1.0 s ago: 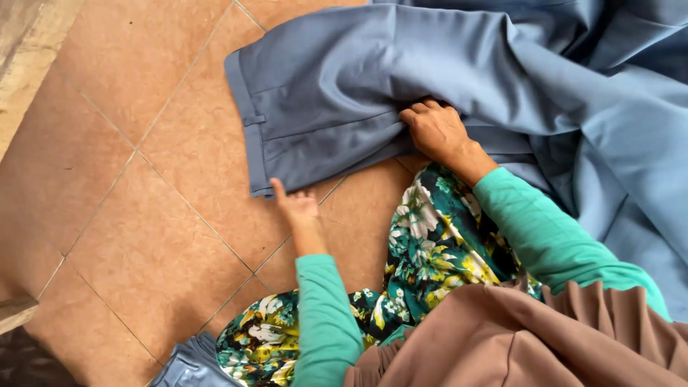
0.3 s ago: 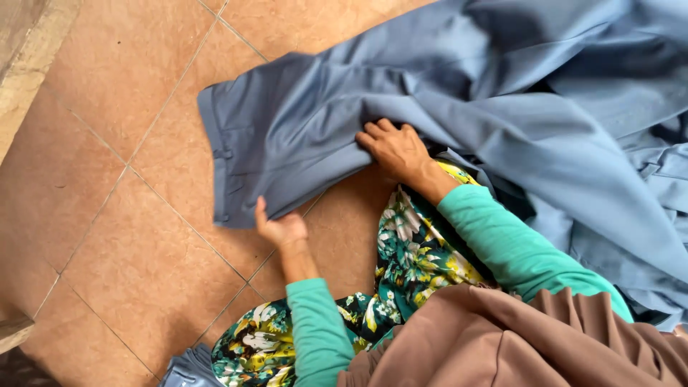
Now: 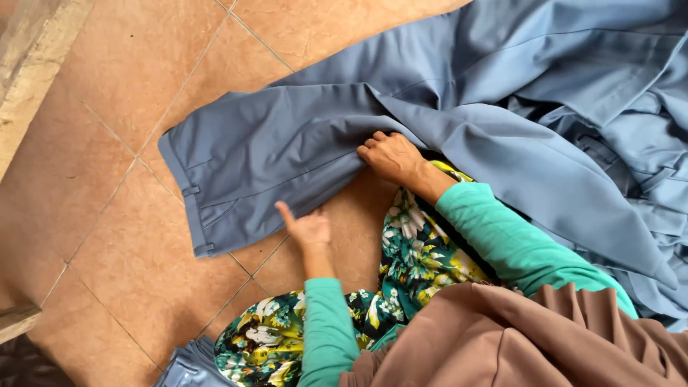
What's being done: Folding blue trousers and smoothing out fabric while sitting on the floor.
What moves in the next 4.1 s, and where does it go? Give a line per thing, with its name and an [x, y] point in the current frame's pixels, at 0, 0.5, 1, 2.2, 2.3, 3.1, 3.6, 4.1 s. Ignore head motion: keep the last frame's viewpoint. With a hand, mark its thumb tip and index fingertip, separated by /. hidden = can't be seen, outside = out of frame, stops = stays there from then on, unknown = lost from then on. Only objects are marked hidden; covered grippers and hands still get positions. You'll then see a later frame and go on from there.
blue trousers: [382, 129] [364, 137] [331, 141] [299, 174] [299, 175] [307, 165] stops
left hand: [273, 200]/[303, 194] [278, 179]/[298, 177] [238, 198]/[262, 190] [316, 218]/[307, 201] [315, 217]/[307, 202] [280, 219]/[278, 210] [309, 222]/[310, 215] [317, 222]/[316, 215]
right hand: [370, 154]/[368, 157] [496, 118]/[484, 106] [376, 172]/[352, 137] [445, 141]/[416, 116] [440, 140]/[421, 121] unknown

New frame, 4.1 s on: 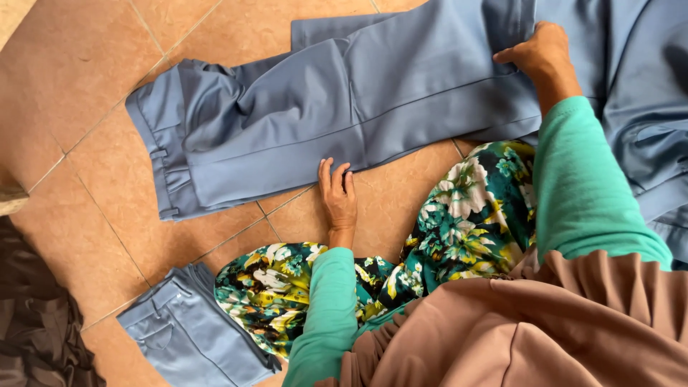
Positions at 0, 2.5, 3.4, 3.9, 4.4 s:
blue trousers: [349, 108] [394, 84] [339, 101] [365, 103] [306, 134]
left hand: [346, 172]/[347, 166] [451, 72]/[460, 60] [338, 160]/[321, 135] [407, 144]/[406, 124] [268, 176]/[272, 178]

